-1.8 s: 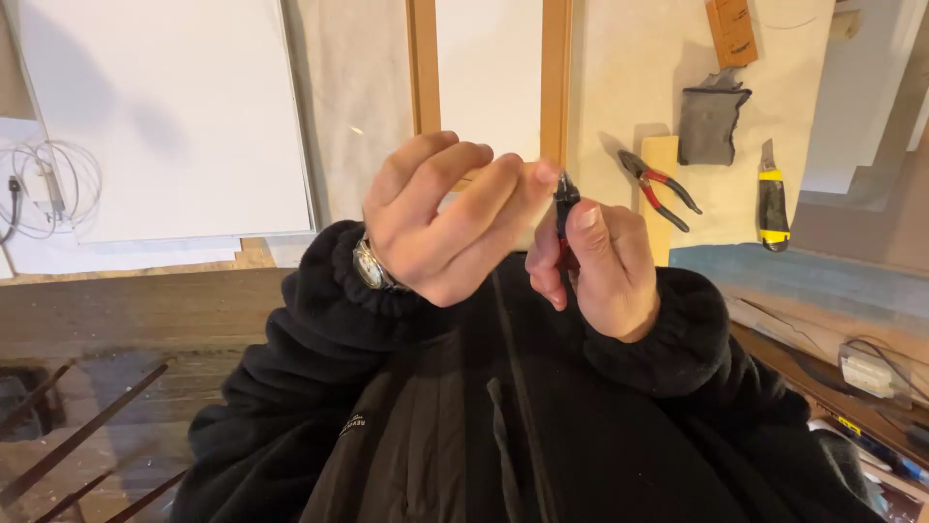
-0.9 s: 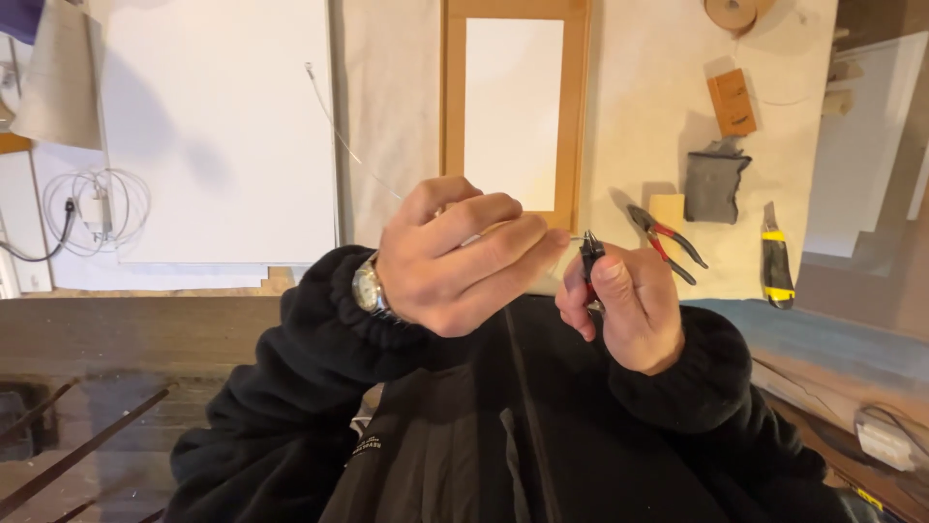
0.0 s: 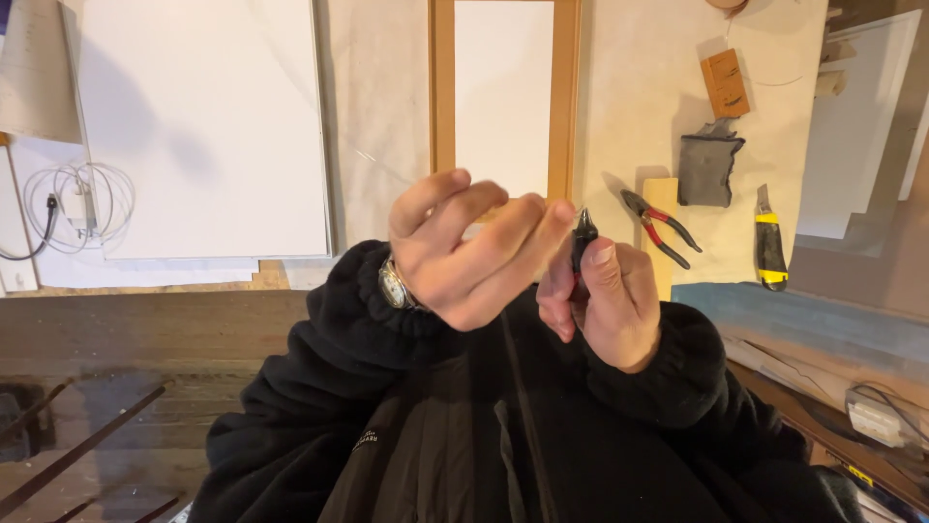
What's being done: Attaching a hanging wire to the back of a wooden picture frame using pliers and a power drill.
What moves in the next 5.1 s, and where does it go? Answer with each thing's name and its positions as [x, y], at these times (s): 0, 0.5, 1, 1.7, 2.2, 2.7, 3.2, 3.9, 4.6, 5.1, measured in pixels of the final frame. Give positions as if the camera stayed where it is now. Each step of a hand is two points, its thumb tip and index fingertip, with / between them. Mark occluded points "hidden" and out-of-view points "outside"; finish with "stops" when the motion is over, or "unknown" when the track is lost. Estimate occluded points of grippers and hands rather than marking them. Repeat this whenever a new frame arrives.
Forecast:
small red-handled round-nose pliers: [582, 244] [593, 246] [592, 254] [595, 253] [741, 243] [592, 223] [599, 249] [611, 276] [645, 246] [686, 321]
thin metal hanging wire: [398, 177] [413, 171] [413, 142] [393, 135] [412, 146] [432, 144] [448, 148] [466, 173] [530, 219] [568, 246]
left hand: [554, 221]/[564, 197] [551, 219]/[570, 192] [560, 241]/[560, 137] [532, 214]/[538, 150] [545, 239]/[552, 179] [559, 240]/[569, 176] [571, 256]/[585, 192] [583, 288]/[600, 234] [587, 282]/[596, 247] [561, 249]/[560, 249]
right hand: [614, 243]/[564, 295] [613, 244]/[562, 294] [598, 241]/[572, 287] [572, 248]/[557, 258] [720, 190]/[706, 242] [588, 219]/[563, 232] [558, 251]/[560, 240] [572, 291]/[594, 279] [592, 260]/[587, 263] [665, 330]/[674, 330]

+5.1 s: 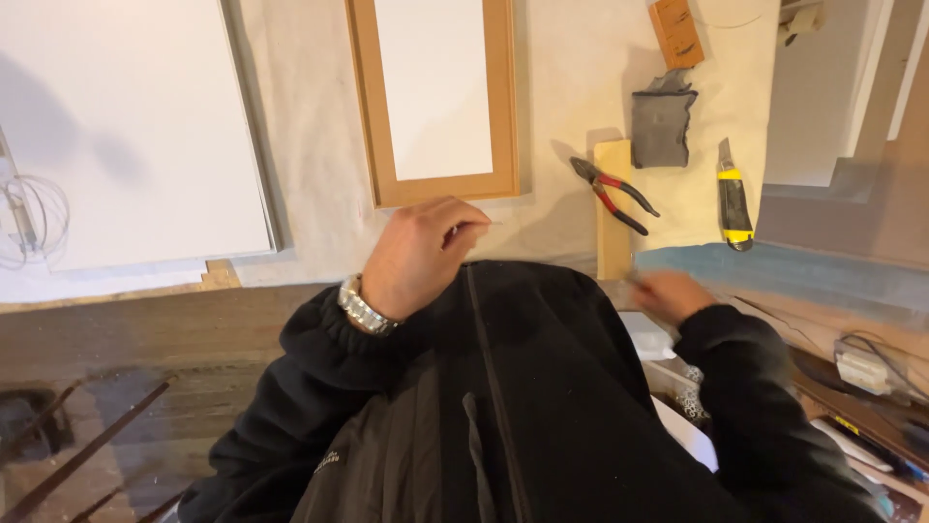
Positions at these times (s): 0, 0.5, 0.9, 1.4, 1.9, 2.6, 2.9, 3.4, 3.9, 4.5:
small red-handled round-nose pliers: [642, 285] [697, 198] [652, 200] stops
red and black combination pliers: [611, 190] [611, 190] [607, 183] [664, 183] [522, 201] [491, 212] [491, 211] [491, 209] [493, 208] [496, 195]
thin metal hanging wire: [486, 222] [516, 215] [409, 204] [345, 194] [319, 182] [318, 180] [334, 171] [334, 168] [328, 171] [282, 192]
left hand: [479, 226]/[479, 225] [503, 217]/[503, 212] [510, 214]/[497, 216] [482, 221]/[466, 223] [462, 229]/[445, 224] [451, 248]/[442, 244] [442, 250]/[439, 244] [441, 246]/[438, 244] [445, 247]/[442, 240] [446, 246]/[424, 234]
right hand: [631, 293]/[641, 292] [683, 205]/[701, 196] [607, 213]/[632, 181] [677, 186]/[644, 184] [526, 185]/[521, 144] [512, 188]/[492, 143] [517, 177]/[492, 145] [524, 182]/[496, 148] [525, 180]/[500, 159] [518, 169]/[496, 131]

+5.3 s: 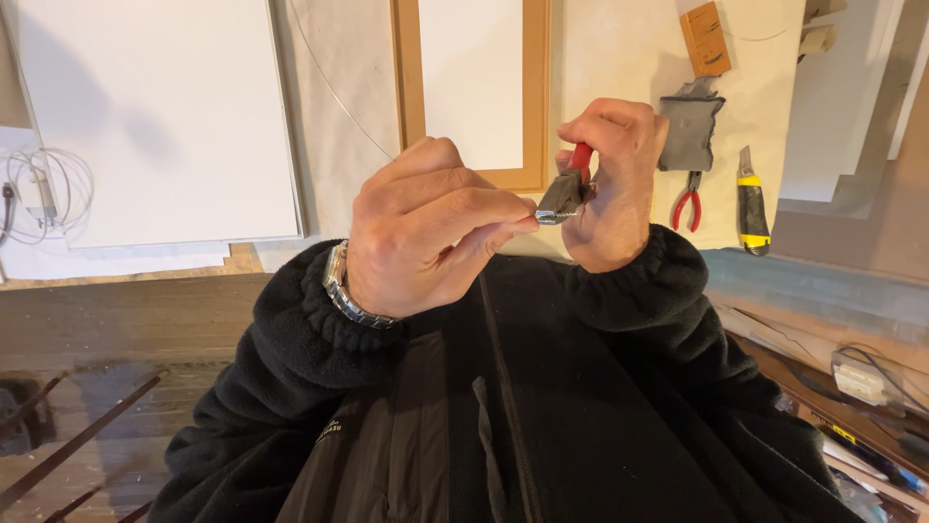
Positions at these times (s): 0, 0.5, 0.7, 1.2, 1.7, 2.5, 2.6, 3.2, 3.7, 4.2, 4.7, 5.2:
red and black combination pliers: [572, 180] [576, 177] [576, 179] [576, 172] [575, 174] [583, 164] [585, 156] [576, 174] [579, 182] [578, 185] [578, 184] [595, 161]
thin metal hanging wire: [388, 154] [400, 144] [404, 143] [395, 147] [395, 147] [367, 163] [343, 176] [349, 173] [314, 206] [314, 208] [316, 208] [301, 203]
left hand: [537, 225]/[519, 211] [527, 222]/[520, 217] [524, 222]/[524, 215] [538, 217]/[525, 206] [539, 216]/[526, 212] [546, 212]/[531, 196] [518, 197]/[523, 186] [527, 207]/[528, 201] [509, 220]/[529, 208] [517, 217]/[529, 208] [515, 209]/[531, 200] [517, 191]/[516, 179]
right hand: [571, 165]/[563, 138] [571, 152]/[568, 126] [571, 145]/[568, 116] [574, 154]/[569, 125] [574, 154]/[568, 131] [574, 152]/[580, 116] [579, 149]/[582, 106] [563, 157]/[563, 123] [563, 161]/[565, 132] [563, 156]/[565, 139] [543, 160]/[560, 143] [580, 167]/[591, 137]

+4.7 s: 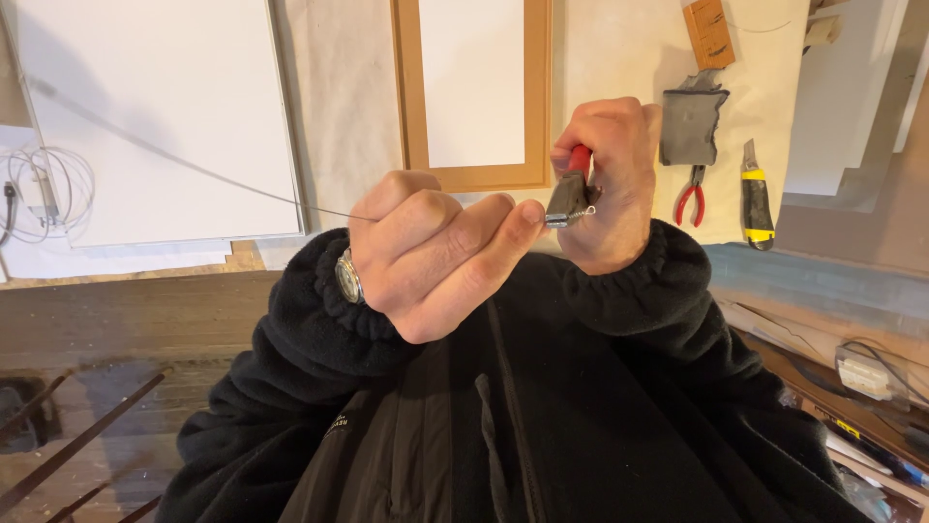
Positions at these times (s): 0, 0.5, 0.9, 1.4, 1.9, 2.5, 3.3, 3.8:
red and black combination pliers: [575, 182] [589, 156] [684, 221] [652, 211] stops
thin metal hanging wire: [312, 208] [296, 203] [339, 188] [375, 176] [394, 196] [463, 168] [475, 120] [574, 67]
left hand: [512, 207]/[528, 198] [514, 189]/[513, 177] [491, 186]/[489, 183] [499, 201]/[507, 197] [480, 214]/[490, 200] [395, 164]/[398, 177] [417, 148]/[411, 146] [401, 137]/[397, 138]
right hand: [541, 157]/[558, 140] [579, 163]/[591, 133] [682, 240]/[707, 232] [652, 203]/[668, 185] [526, 197]/[523, 186] [589, 160]/[594, 161] [541, 150]/[544, 150] [616, 109]/[613, 114]

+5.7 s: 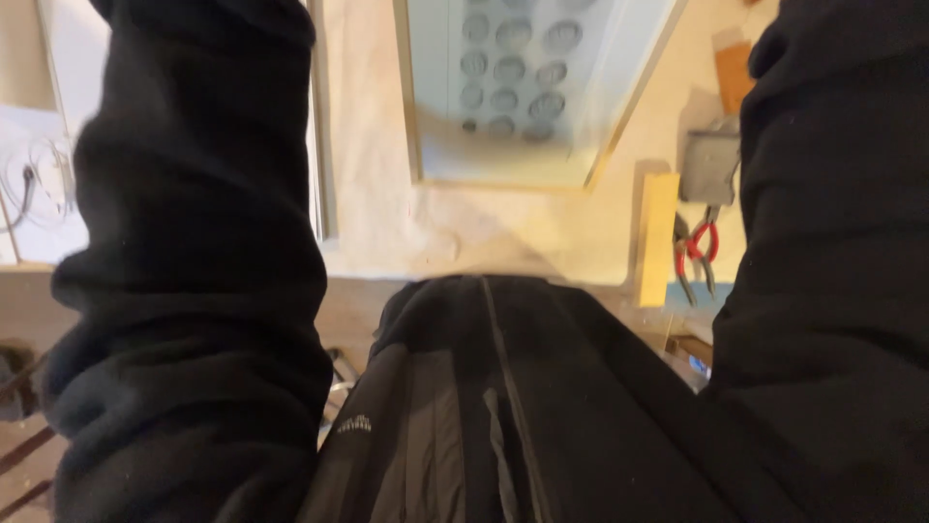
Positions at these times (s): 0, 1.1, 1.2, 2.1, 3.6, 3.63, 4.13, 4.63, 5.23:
wooden picture frame: [523, 65] hidden hidden [479, 105] [482, 125] stops
left hand: [392, 45]/[395, 1] [364, 99]/[376, 72] [363, 104]/[376, 77] [406, 217]/[402, 189] [410, 209]/[399, 195] [410, 209]/[399, 195] [407, 210]/[397, 197] [403, 218]/[402, 193] [415, 238]/[411, 198]

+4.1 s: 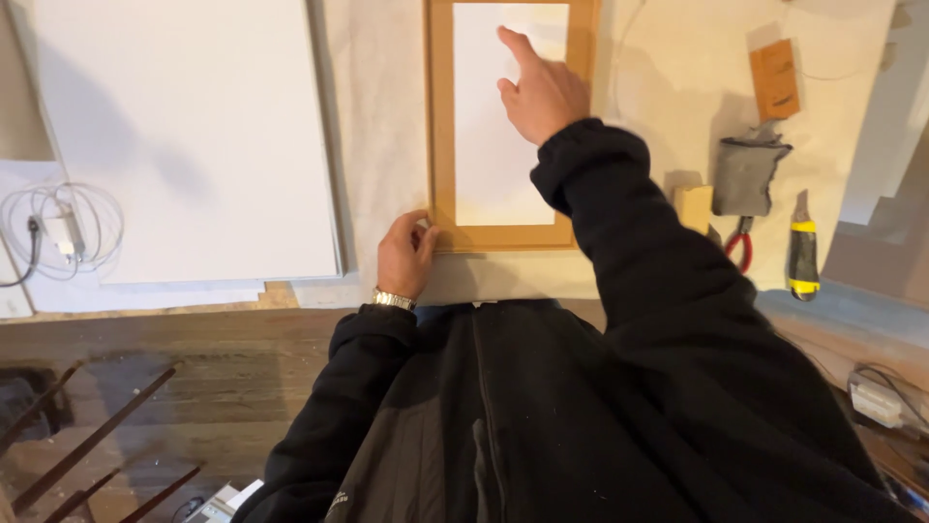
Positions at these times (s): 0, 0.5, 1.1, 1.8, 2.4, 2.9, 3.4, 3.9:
small red-handled round-nose pliers: [740, 244] [740, 244] [740, 244] [764, 243] [770, 213] [767, 214] [772, 234] [478, 257]
left hand: [434, 229]/[423, 216] [430, 237]/[428, 212] [443, 257]/[438, 215] [430, 251]/[426, 220] [431, 250]/[430, 225] [425, 251]/[424, 227] [423, 244]/[420, 228] [446, 276]/[443, 260]
right hand: [505, 82]/[511, 26] [452, 58]/[453, 59] [702, 268]/[707, 262] [787, 253]/[796, 251] [758, 250]/[775, 251] [747, 229]/[778, 215] [756, 242]/[766, 237] [477, 269]/[482, 264]

